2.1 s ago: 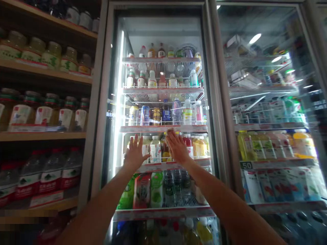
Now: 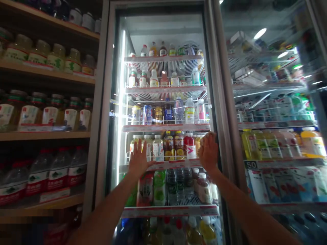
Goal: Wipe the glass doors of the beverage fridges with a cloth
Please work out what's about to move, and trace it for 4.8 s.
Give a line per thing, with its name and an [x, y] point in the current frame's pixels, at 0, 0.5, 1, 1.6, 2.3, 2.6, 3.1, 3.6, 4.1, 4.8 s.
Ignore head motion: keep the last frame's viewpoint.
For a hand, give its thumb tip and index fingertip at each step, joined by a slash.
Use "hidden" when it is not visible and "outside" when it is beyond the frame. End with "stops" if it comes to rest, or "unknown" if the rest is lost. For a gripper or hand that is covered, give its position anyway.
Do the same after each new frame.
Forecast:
small beige cloth: [208, 137] [215, 140] [212, 135] [212, 141] [204, 149] [189, 156] [178, 170] [182, 176] [205, 180] [182, 190]
left hand: [154, 158]/[145, 141] [154, 160]/[145, 143] [154, 160]/[146, 143] [155, 160]/[146, 143] [156, 161]/[145, 144] [154, 169]/[147, 150] [154, 176]/[149, 157] [154, 181]/[150, 163] [155, 186]/[151, 167] [153, 194]/[151, 174]
right hand: [201, 146]/[203, 135] [206, 146]/[209, 135] [201, 144]/[202, 134] [205, 148]/[205, 138] [199, 158]/[199, 146] [190, 168]/[186, 157] [179, 180]/[173, 170] [186, 185]/[179, 174] [203, 192]/[200, 180] [188, 204]/[179, 193]

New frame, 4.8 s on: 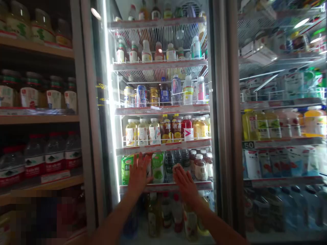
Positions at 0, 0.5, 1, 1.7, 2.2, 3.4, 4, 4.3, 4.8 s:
small beige cloth: [177, 169] [179, 145] [182, 142] [174, 138] [162, 130] hidden [117, 104] [167, 103] [151, 111]
left hand: [150, 174]/[147, 156] [174, 161]/[175, 148] [194, 155]/[192, 143] [179, 149]/[177, 137] [168, 140]/[166, 129] unknown
right hand: [184, 181]/[174, 173] [179, 156]/[179, 143] [200, 143]/[204, 131] [198, 145]/[202, 132] [198, 144]/[202, 132] [188, 127]/[190, 114] stops

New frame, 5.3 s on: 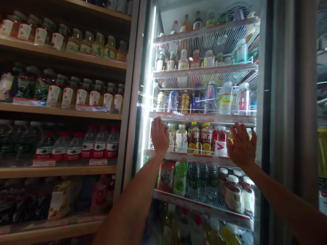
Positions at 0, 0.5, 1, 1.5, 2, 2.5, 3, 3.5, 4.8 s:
small beige cloth: [158, 125] [159, 134] [172, 147] [198, 172] [190, 169] [150, 165] [147, 149] [200, 142] [223, 148]
left hand: [168, 129]/[164, 119] [169, 144]/[166, 133] [175, 157]/[176, 146] [194, 179]/[201, 170] [191, 181]/[194, 169] [158, 175]/[157, 164] [156, 153]/[153, 143] [202, 154]/[207, 144] [218, 158]/[227, 148]
right hand: [227, 140]/[230, 126] [227, 140]/[231, 127] [228, 140]/[231, 127] [228, 140]/[230, 126] [228, 139]/[230, 127] [228, 139]/[230, 127] [228, 139]/[230, 126] [254, 170]/[257, 153] unknown

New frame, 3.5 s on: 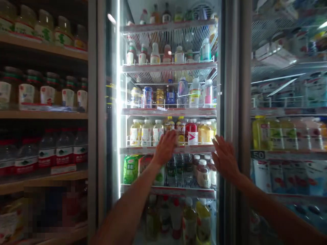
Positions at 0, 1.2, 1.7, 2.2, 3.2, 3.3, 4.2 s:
small beige cloth: [172, 135] [191, 138] [187, 137] [181, 135] [183, 129] [178, 134] [204, 148]
left hand: [174, 146]/[178, 136] [187, 148]/[194, 138] [186, 150]/[193, 139] [186, 144]/[186, 131] [165, 153]/[161, 136] [165, 154]/[161, 137] [160, 163]/[161, 149]

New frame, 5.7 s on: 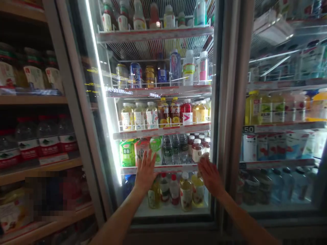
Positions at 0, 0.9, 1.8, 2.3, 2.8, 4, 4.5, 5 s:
small beige cloth: [205, 160] [185, 145] [216, 120] [218, 109] [216, 90] [200, 65] [144, 78] [104, 101]
left hand: [155, 170]/[156, 154] [147, 156]/[138, 140] [145, 156]/[139, 141] [139, 135]/[131, 121] [142, 131]/[135, 115] [124, 115]/[113, 100] [108, 119]/[97, 105] [89, 126]/[78, 108]
right hand: [203, 171]/[196, 163] [180, 158]/[178, 147] [203, 126]/[211, 114] [206, 117]/[210, 104] [205, 99]/[208, 86] [189, 76]/[191, 64] [148, 95]/[139, 85] [113, 114]/[101, 112]

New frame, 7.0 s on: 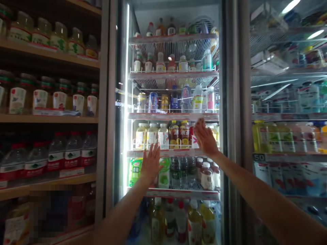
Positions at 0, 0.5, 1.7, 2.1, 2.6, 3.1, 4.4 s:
small beige cloth: [200, 125] [220, 140] [189, 136] [167, 159] [149, 150] [126, 150] [181, 149]
left hand: [162, 163]/[160, 147] [165, 163]/[162, 148] [151, 169]/[149, 153] [141, 176]/[141, 160] [131, 175]/[130, 159] [111, 180]/[110, 163] [150, 187]/[149, 168]
right hand: [197, 138]/[192, 128] [215, 152]/[213, 141] [187, 149]/[182, 138] [172, 172]/[161, 166] [156, 162]/[146, 157] [132, 160]/[123, 157] [181, 164]/[174, 155]

